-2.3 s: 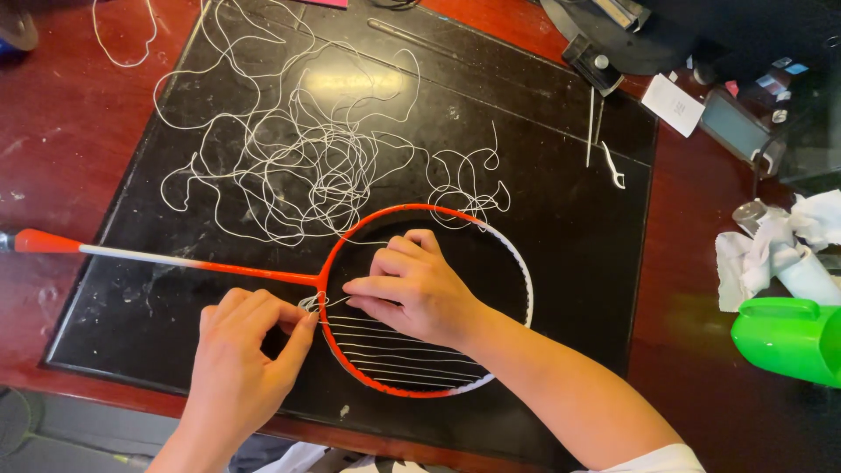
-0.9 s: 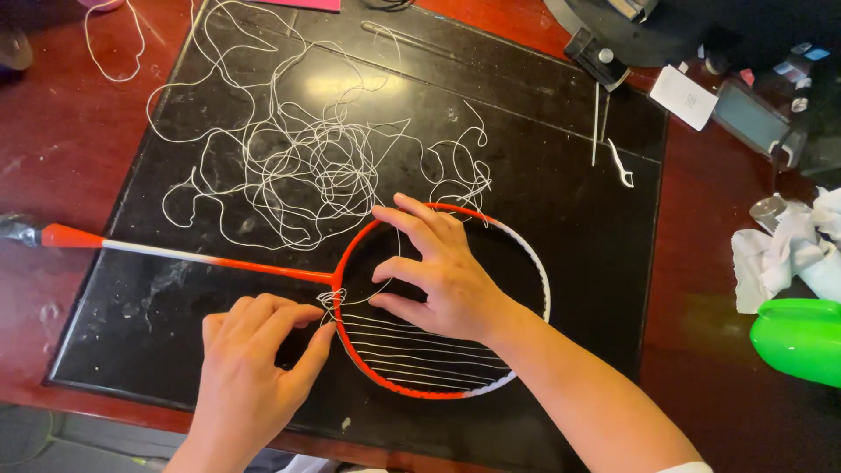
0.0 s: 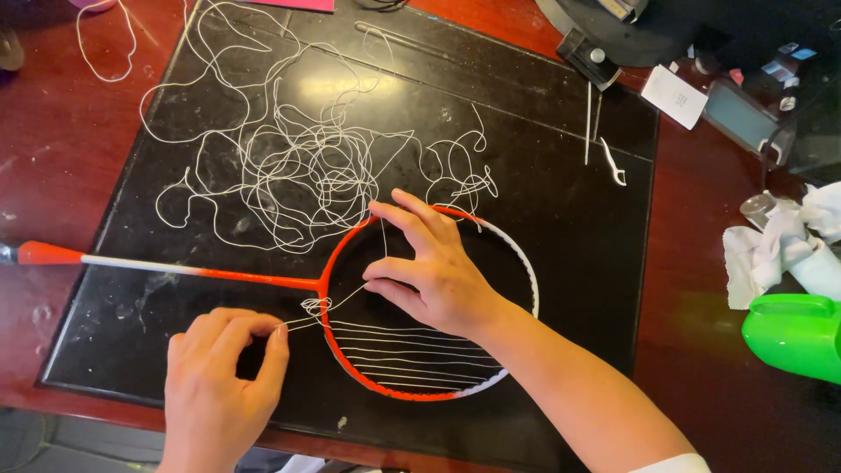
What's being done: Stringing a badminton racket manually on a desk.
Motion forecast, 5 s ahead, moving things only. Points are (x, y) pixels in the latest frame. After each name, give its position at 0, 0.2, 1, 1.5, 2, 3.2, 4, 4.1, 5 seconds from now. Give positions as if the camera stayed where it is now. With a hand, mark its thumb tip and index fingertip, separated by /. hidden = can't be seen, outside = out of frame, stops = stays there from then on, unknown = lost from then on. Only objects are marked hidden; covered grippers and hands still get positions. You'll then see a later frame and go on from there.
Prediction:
orange and white badminton racket: (323, 286) (321, 287) (324, 288) (321, 290) (323, 288) (314, 288) (306, 292) (306, 293) (311, 280)
long white racket string: (306, 175) (306, 175) (307, 177) (321, 176) (323, 176) (312, 181) (311, 185) (310, 185) (309, 177)
left hand: (281, 332)/(273, 332) (305, 333)/(299, 306) (304, 328)/(298, 314) (264, 353)/(250, 310) (289, 339)/(279, 331) (299, 312)/(295, 290) (287, 316)/(292, 291) (281, 314)/(286, 292) (261, 322)/(257, 320)
right hand: (371, 292)/(371, 277) (370, 294)/(371, 278) (373, 296)/(373, 273) (365, 293)/(369, 265) (365, 303)/(394, 295) (344, 330)/(321, 318) (334, 321)/(337, 313) (336, 316)/(336, 308) (343, 305)/(342, 300)

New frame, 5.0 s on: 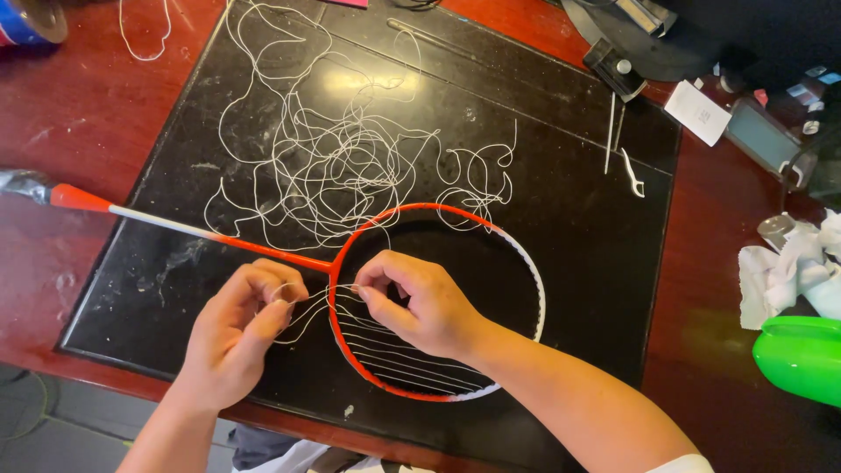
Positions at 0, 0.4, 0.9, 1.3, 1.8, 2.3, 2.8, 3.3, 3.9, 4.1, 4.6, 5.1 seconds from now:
long white racket string: (339, 168) (337, 172) (337, 174) (340, 174) (344, 170) (344, 172) (342, 175) (331, 182) (331, 185) (334, 184) (465, 144) (616, 235)
left hand: (283, 307)/(280, 304) (317, 306)/(304, 286) (299, 284)/(297, 277) (298, 287)/(296, 280) (322, 309)/(315, 298) (329, 305)/(326, 302) (310, 311)/(303, 309) (196, 345)/(189, 341) (167, 389)/(159, 380) (209, 368)/(204, 362) (241, 339)/(227, 334) (238, 328)/(227, 325)
right hand: (364, 295)/(362, 291) (368, 297)/(364, 289) (374, 310)/(379, 301) (354, 312)/(351, 302) (366, 315)/(361, 284) (419, 273)/(431, 275) (406, 271)/(419, 276) (363, 305)/(348, 291) (364, 310)/(363, 278) (364, 273)/(383, 244) (477, 123)/(470, 112) (703, 284)/(785, 216)

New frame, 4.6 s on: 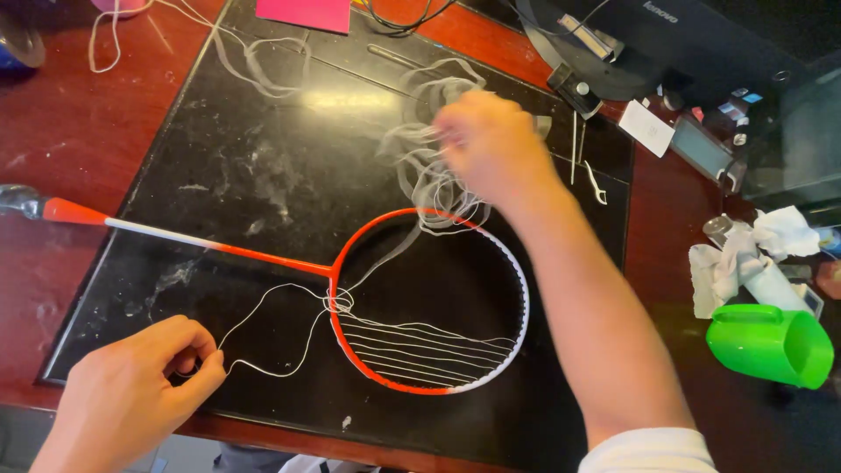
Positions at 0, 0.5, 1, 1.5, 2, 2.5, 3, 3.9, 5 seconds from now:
long white racket string: (440, 158) (578, 238) (555, 232) (552, 230) (557, 232) (548, 242) (543, 233) (530, 219) (528, 218)
left hand: (219, 358)/(203, 355) (215, 348)/(202, 346) (199, 349)/(189, 345) (224, 340)/(219, 307) (291, 327)/(277, 320) (54, 342)/(46, 353) (311, 311)/(307, 289) (161, 332)/(178, 285) unknown
right hand: (450, 138)/(444, 128) (654, 278)/(715, 215) (393, 288)/(389, 256) (395, 297)/(399, 290) (391, 305)/(399, 297) (391, 303)/(395, 296) (385, 305)/(385, 294) (392, 288)/(393, 276) (390, 289)/(393, 280)

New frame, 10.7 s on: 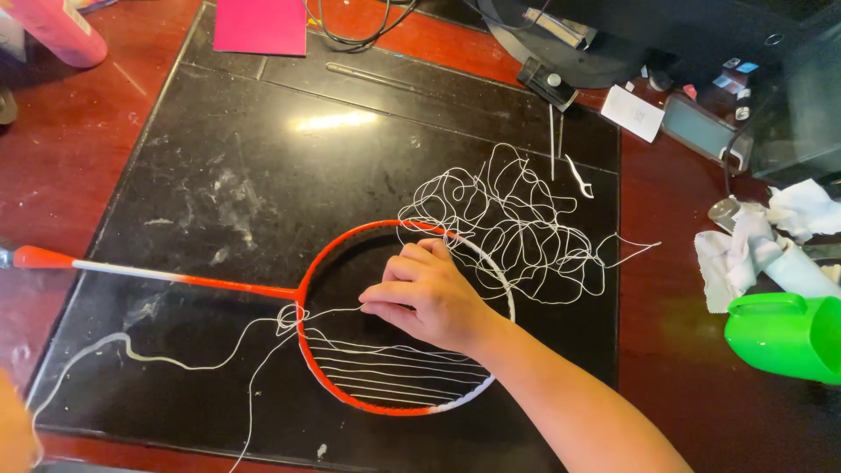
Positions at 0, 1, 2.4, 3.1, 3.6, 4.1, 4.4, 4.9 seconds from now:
long white racket string: (499, 226) (501, 226) (498, 228) (496, 227) (497, 228) (496, 223) (482, 220) (482, 219)
left hand: (84, 368)/(79, 359) (97, 365)/(95, 370) (87, 327)/(128, 364) unknown

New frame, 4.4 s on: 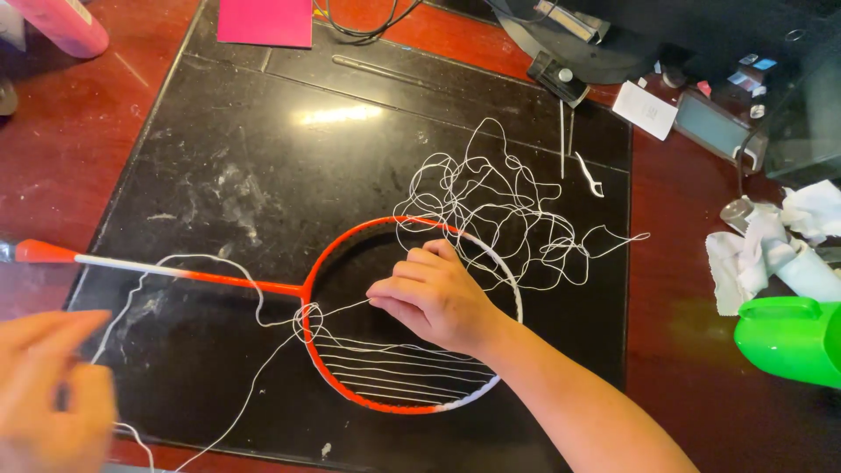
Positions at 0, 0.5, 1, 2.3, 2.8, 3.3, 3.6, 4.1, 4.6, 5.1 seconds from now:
long white racket string: (489, 214) (489, 213) (484, 208) (481, 206) (476, 205) (471, 200) stops
left hand: (102, 367)/(118, 333) (257, 337)/(253, 323) (69, 374)/(63, 364) (178, 297)/(187, 298) unknown

